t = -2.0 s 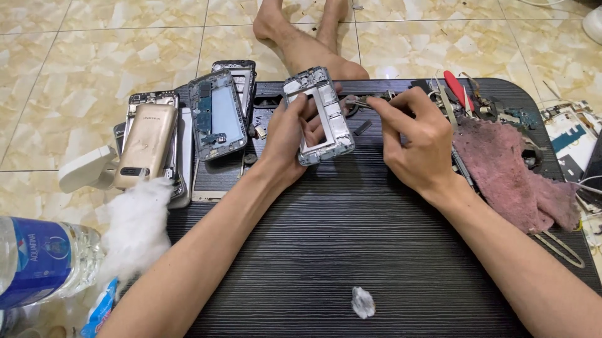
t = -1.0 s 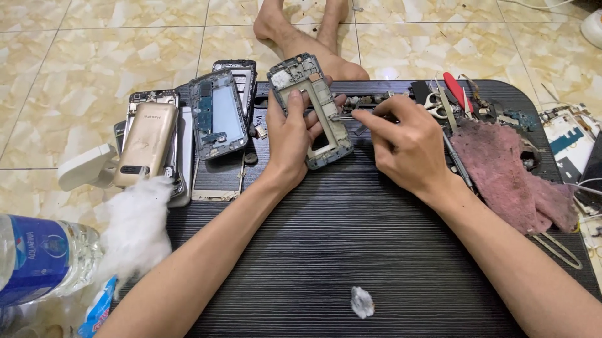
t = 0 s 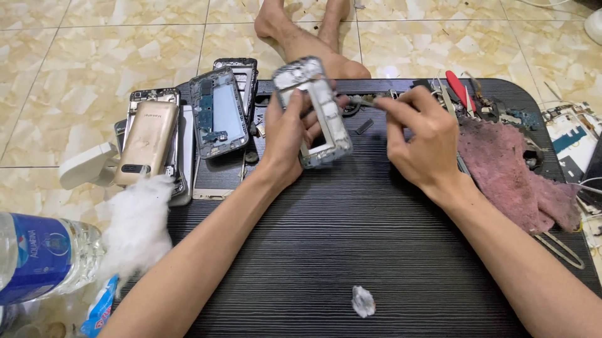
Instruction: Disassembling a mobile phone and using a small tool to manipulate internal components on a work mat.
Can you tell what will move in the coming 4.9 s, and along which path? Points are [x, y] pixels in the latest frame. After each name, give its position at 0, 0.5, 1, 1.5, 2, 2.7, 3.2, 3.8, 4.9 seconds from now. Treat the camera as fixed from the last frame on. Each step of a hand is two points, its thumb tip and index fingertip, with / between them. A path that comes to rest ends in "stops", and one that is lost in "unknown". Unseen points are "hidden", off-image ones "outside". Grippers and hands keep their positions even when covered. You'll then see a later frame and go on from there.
gray phone midframe: [312, 112] [312, 115] [330, 183] [329, 166] [327, 144] [310, 97] [306, 87] [314, 86] [320, 82]
metal tweezers: [369, 103] [365, 108] [271, 117] [300, 101] [327, 85] [362, 112] [355, 127] [363, 111] [379, 107]
left hand: [294, 90]/[291, 75] [304, 90]/[281, 83] [329, 146]/[323, 109] [318, 143]/[321, 117] [318, 143]/[326, 118] [265, 66]/[295, 44] [254, 53]/[318, 30] [266, 55]/[327, 25] [283, 50]/[347, 18]
right hand: [394, 109]/[372, 104] [393, 113]/[372, 107] [301, 118]/[280, 118] [271, 116]/[230, 126] [323, 101]/[319, 81] [348, 117]/[362, 143] [363, 113]/[341, 100] [359, 116]/[349, 98] [334, 110]/[349, 100]

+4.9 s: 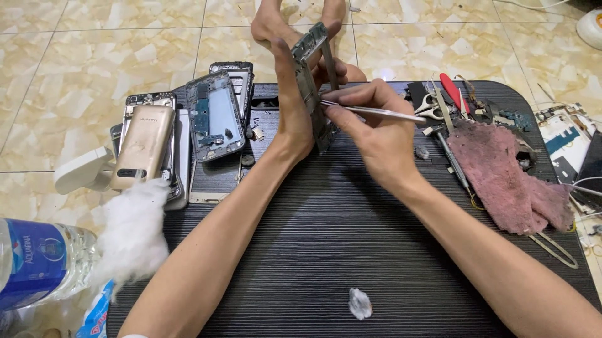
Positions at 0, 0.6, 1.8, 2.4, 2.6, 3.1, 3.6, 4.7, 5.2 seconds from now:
metal tweezers: [373, 111] [373, 114] [374, 114] [374, 114] [372, 118] [373, 118] [374, 130] [366, 133] [366, 133]
left hand: [277, 56]/[341, 24] [268, 54]/[332, 28] [275, 57]/[338, 28] [275, 54]/[339, 30] [276, 56]/[339, 30] [274, 57]/[337, 32] [280, 61]/[347, 35] [267, 64]/[353, 62] [271, 66]/[353, 64]
right hand: [329, 114]/[343, 104] [329, 114]/[346, 111] [329, 115]/[346, 112] [329, 114]/[345, 113] [328, 118]/[347, 114] [329, 118]/[346, 117] [332, 122]/[352, 126] [325, 121]/[337, 126] [325, 122]/[338, 128]

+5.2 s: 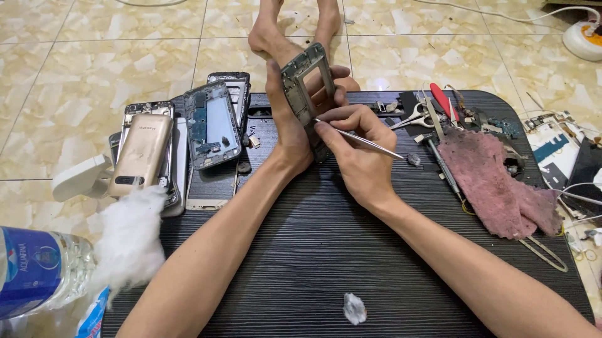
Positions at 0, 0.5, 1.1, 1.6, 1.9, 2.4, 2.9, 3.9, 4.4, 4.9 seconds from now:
metal tweezers: [360, 139] [359, 140] [364, 136] [360, 144] [364, 142] [370, 140] [366, 140] [365, 119] [365, 123] [366, 125]
right hand: [320, 128]/[333, 134] [319, 131]/[332, 136] [322, 127]/[332, 133] [320, 131]/[331, 139] [321, 127]/[334, 139] [326, 126]/[336, 135] [322, 128]/[335, 137] [337, 117]/[344, 114] [333, 122]/[344, 119] [332, 123]/[343, 122]

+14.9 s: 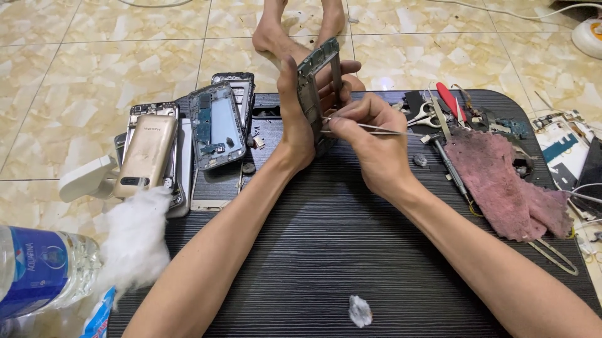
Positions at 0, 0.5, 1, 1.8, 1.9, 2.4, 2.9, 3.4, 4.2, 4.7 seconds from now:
right hand: [337, 123]/[344, 124] [337, 121]/[347, 123] [336, 123]/[344, 124] [336, 124]/[345, 126] [331, 135]/[341, 137] [338, 123]/[338, 116] [334, 125]/[338, 125] [333, 121]/[337, 124] [331, 126]/[335, 128] [331, 127]/[335, 130]

